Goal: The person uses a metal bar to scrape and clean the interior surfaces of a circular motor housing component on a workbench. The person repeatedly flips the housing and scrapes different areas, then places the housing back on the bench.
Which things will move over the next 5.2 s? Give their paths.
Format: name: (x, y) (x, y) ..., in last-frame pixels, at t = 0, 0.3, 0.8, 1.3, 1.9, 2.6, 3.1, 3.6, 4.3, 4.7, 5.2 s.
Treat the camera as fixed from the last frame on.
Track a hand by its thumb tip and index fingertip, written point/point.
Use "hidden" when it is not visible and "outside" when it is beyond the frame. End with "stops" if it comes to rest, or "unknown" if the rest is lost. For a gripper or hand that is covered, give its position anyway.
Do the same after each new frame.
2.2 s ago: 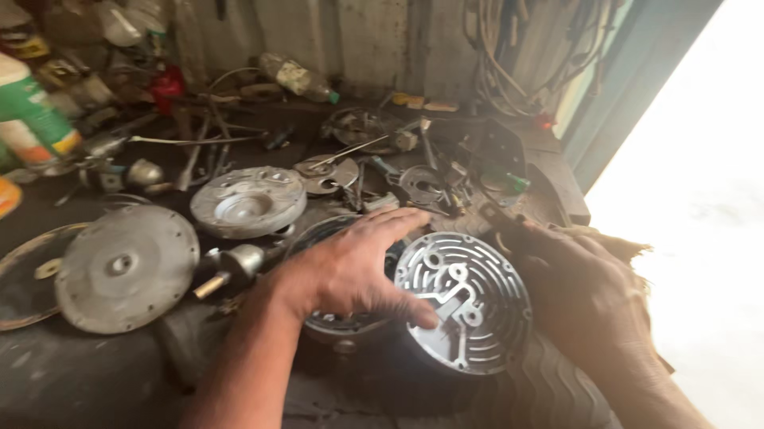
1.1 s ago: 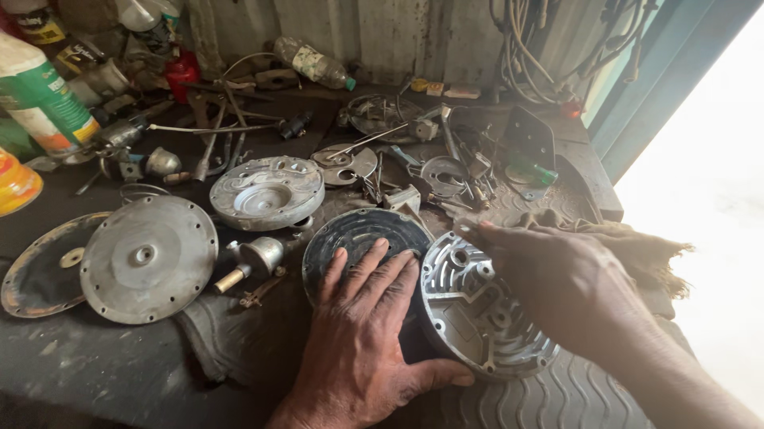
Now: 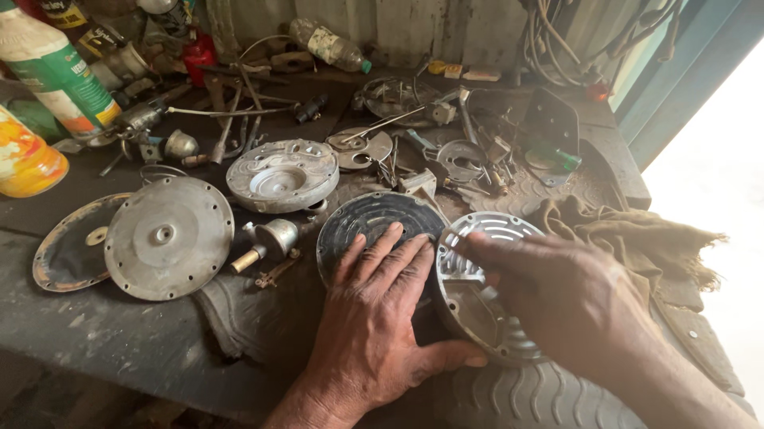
flat reddish metal bar: (461, 244) (460, 250) (461, 261) (461, 255) (455, 264) (599, 267) (733, 152) (643, 128) (639, 142) (619, 140) (587, 146)
left hand: (481, 360)/(421, 241) (481, 359)/(421, 242) (480, 358)/(421, 241) (478, 355)/(421, 243) (479, 352)/(420, 243) (477, 355)/(418, 244) (474, 351)/(414, 245) (473, 347)/(420, 239) (473, 356)/(446, 255) (475, 353)/(447, 251) (475, 350)/(459, 255)
right hand: (494, 283)/(466, 246) (505, 290)/(468, 245) (506, 298)/(479, 255) (502, 295)/(475, 251) (498, 300)/(472, 261) (643, 198)/(619, 179) (682, 170)/(662, 170) (545, 169)/(569, 147) (545, 179)/(552, 168) (530, 182)/(542, 168) (506, 191)/(517, 174)

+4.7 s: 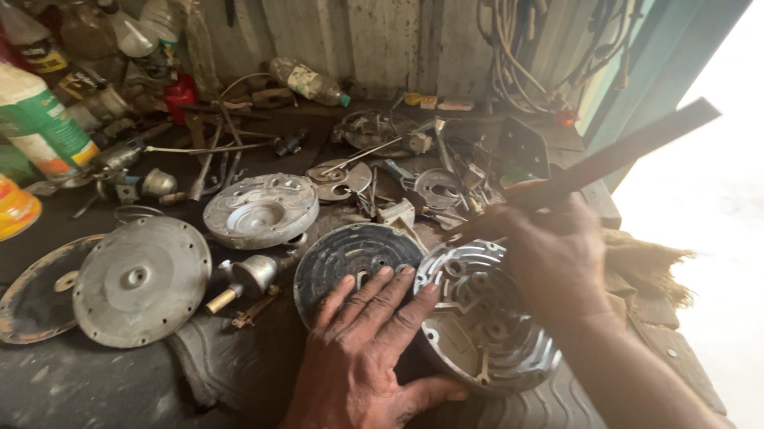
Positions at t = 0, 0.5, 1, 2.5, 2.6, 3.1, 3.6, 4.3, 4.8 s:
flat reddish metal bar: (583, 174) (553, 180) (555, 179) (551, 174) (549, 174) (544, 176) (554, 175) (553, 174) (635, 187)
left hand: (458, 390)/(427, 285) (458, 387)/(438, 289) (458, 390)/(444, 306) (457, 385)/(436, 308) (457, 385)/(437, 307) (456, 384)/(437, 308) (457, 387)/(438, 308) (457, 386)/(441, 308) (449, 373)/(396, 264)
right hand: (504, 214)/(515, 200) (481, 224)/(491, 207) (479, 231)/(484, 216) (463, 238)/(470, 221) (461, 239)/(465, 220) (460, 238)/(465, 219) (469, 235)/(476, 218) (465, 237)/(470, 218) (546, 227)/(551, 201)

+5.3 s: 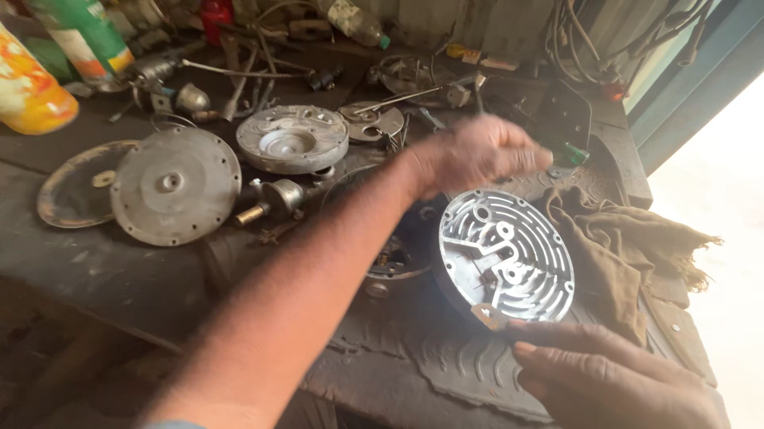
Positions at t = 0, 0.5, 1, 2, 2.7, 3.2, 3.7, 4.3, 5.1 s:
silver grooved circular housing: (506, 260) (494, 246) (487, 238) (489, 241) (490, 241) (484, 241) (503, 254) (494, 255) (491, 255)
flat reddish metal bar: (507, 327) (471, 282) (441, 234) (516, 302) (464, 268) (602, 299) (737, 329) (684, 333) (689, 338)
left hand: (555, 159)/(547, 161) (538, 124)/(542, 170) (513, 90)/(528, 118) (510, 86)/(529, 128) (506, 89)/(531, 129) (530, 169)/(523, 155) (527, 227)/(537, 194) (514, 222)/(523, 189) (512, 221)/(522, 187)
right hand: (542, 383)/(525, 350) (510, 334)/(499, 315) (461, 287)/(455, 261) (459, 251)/(446, 229) (455, 258)/(444, 240) (611, 320)/(607, 301) (641, 313)/(631, 300) (600, 320)/(588, 303) (597, 320)/(583, 311)

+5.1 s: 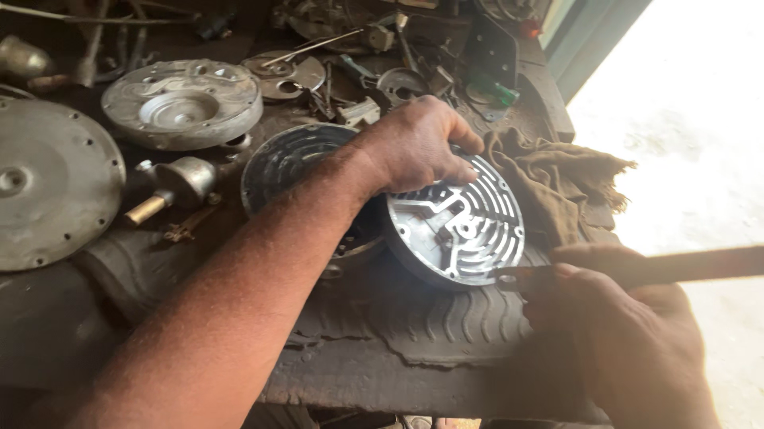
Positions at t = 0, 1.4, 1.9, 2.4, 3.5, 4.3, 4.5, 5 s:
silver grooved circular housing: (455, 218) (453, 216) (453, 218) (452, 216) (448, 203) (430, 220) stops
flat reddish metal bar: (645, 269) (645, 263) (556, 252) (570, 248) (651, 318) (688, 171) (679, 151) (649, 162)
left hand: (471, 180)/(476, 143) (465, 179)/(470, 144) (463, 181)/(471, 147) (466, 174)/(473, 148) (450, 298)/(496, 185) (483, 239)/(491, 152) (483, 236)/(481, 158) (484, 238)/(482, 160)
right hand: (563, 267)/(547, 259) (540, 274)/(521, 265) (582, 280)/(588, 239) (582, 295)/(581, 239) (615, 291)/(603, 250) (614, 223)/(590, 217) (573, 222)/(583, 169) (536, 233)/(565, 174)

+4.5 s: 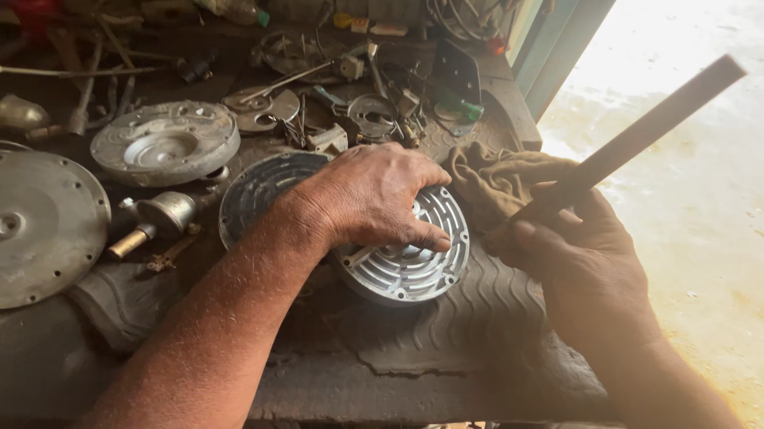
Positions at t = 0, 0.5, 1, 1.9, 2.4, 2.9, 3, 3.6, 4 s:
flat reddish metal bar: (611, 155) (589, 166) (584, 178) (559, 185) (577, 190) (584, 228) (575, 225) (561, 230) (553, 221)
left hand: (446, 248)/(441, 173) (446, 250)/(442, 175) (447, 250)/(441, 177) (441, 252)/(436, 175) (441, 254)/(434, 175) (453, 248)/(441, 180) (453, 250)/(439, 183) (450, 252)/(436, 188) (452, 250)/(443, 188)
right hand: (525, 229)/(532, 177) (495, 242)/(518, 183) (492, 244)/(515, 186) (479, 258)/(493, 228) (482, 272)/(494, 247) (516, 273)/(517, 260) (504, 276)/(510, 242) (468, 266)/(489, 241) (457, 271)/(480, 247)

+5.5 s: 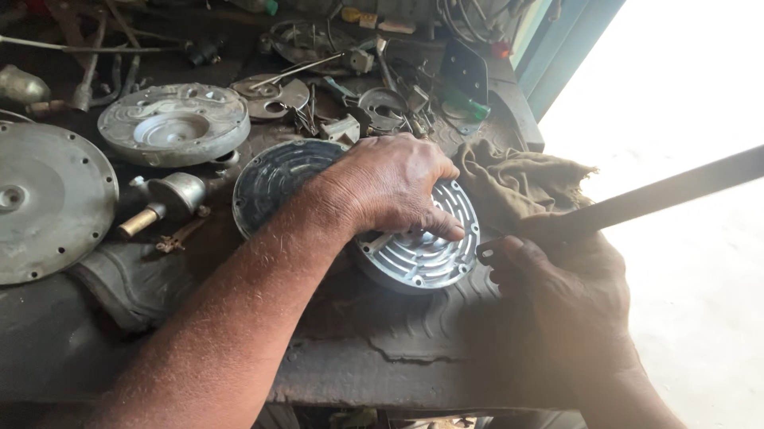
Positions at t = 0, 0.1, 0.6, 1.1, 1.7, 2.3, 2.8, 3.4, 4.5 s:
silver grooved circular housing: (414, 228) (418, 228) (421, 228) (415, 228) (408, 231) (405, 230) (405, 226) (403, 226) (399, 230)
flat reddish metal bar: (627, 204) (617, 211) (611, 206) (623, 206) (597, 130) (582, 119) (574, 123) (564, 133) (543, 145)
left hand: (456, 238)/(448, 178) (458, 240)/(450, 176) (461, 240)/(453, 176) (455, 234)/(450, 173) (448, 220)/(433, 160) (443, 221)/(433, 161) (440, 218)/(430, 165) (442, 220)/(429, 162) (441, 221)/(427, 170)
right hand: (514, 242)/(518, 230) (507, 247)/(511, 233) (498, 246)/(505, 230) (517, 232)/(516, 215) (512, 188)/(497, 178) (509, 203)/(504, 192) (508, 199)/(501, 182) (502, 203)/(496, 194) (486, 239)/(480, 225)

